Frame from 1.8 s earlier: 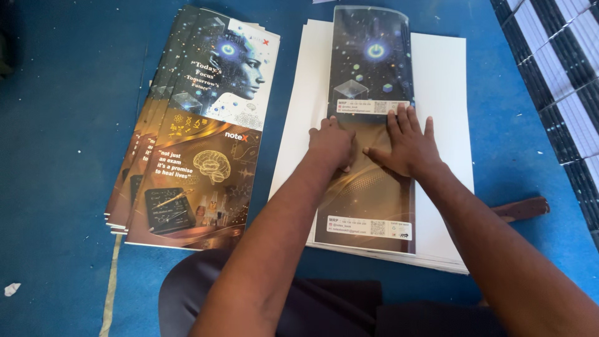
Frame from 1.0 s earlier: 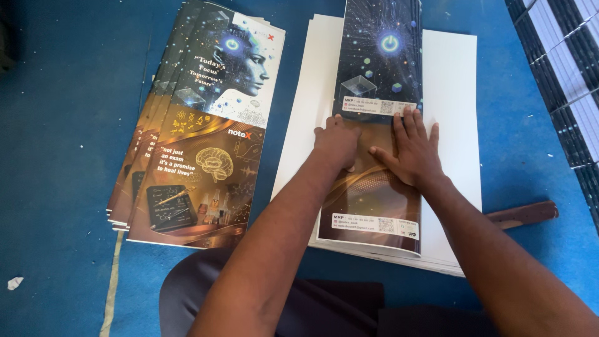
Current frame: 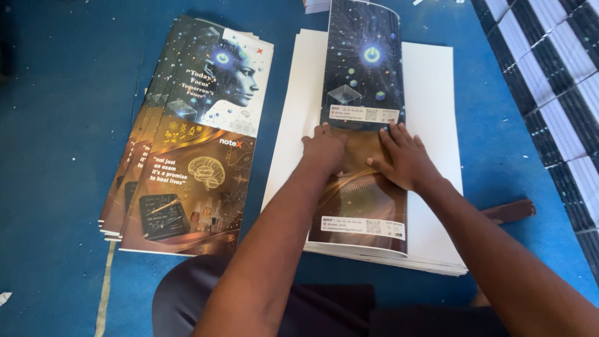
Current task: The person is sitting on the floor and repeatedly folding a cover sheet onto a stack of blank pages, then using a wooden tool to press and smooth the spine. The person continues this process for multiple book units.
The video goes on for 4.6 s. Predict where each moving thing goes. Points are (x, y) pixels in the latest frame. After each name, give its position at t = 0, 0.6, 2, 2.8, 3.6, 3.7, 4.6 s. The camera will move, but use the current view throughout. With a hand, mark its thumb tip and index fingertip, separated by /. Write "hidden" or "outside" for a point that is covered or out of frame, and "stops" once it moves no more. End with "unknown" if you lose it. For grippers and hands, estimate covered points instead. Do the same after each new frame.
brown wooden creasing tool: (504, 213) (504, 213) (443, 169) (402, 177) (403, 141) (401, 137) (401, 110)
left hand: (338, 174)/(344, 139) (336, 175)/(341, 139) (342, 165)/(353, 145) (344, 183)/(350, 143) stops
right hand: (371, 161)/(385, 129) (472, 187)/(461, 173) (441, 171)/(427, 153) (403, 182)/(390, 163) (405, 147)/(395, 130) (404, 142)/(394, 126) (405, 117)/(397, 103)

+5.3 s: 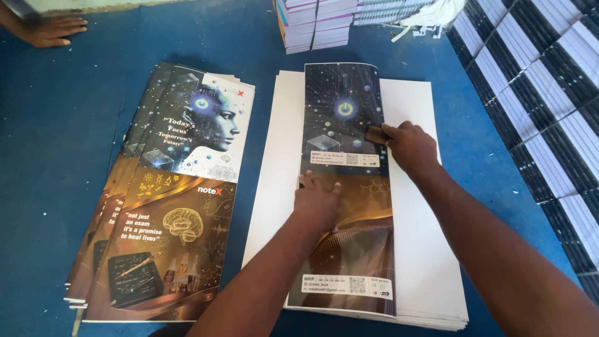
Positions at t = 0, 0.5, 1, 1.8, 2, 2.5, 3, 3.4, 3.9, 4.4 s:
brown wooden creasing tool: (382, 137) (381, 124) (381, 113) (384, 93) (384, 89) (382, 87) (380, 103) (378, 126) (376, 150) (375, 171)
right hand: (389, 142)/(384, 126) (387, 130)/(384, 113) (386, 119)/(385, 103) (388, 97)/(388, 83) (387, 95)/(388, 86) (385, 90)/(385, 85) (386, 105)/(380, 98) (382, 132)/(376, 120) (381, 154)/(378, 141) (380, 178)/(374, 163)

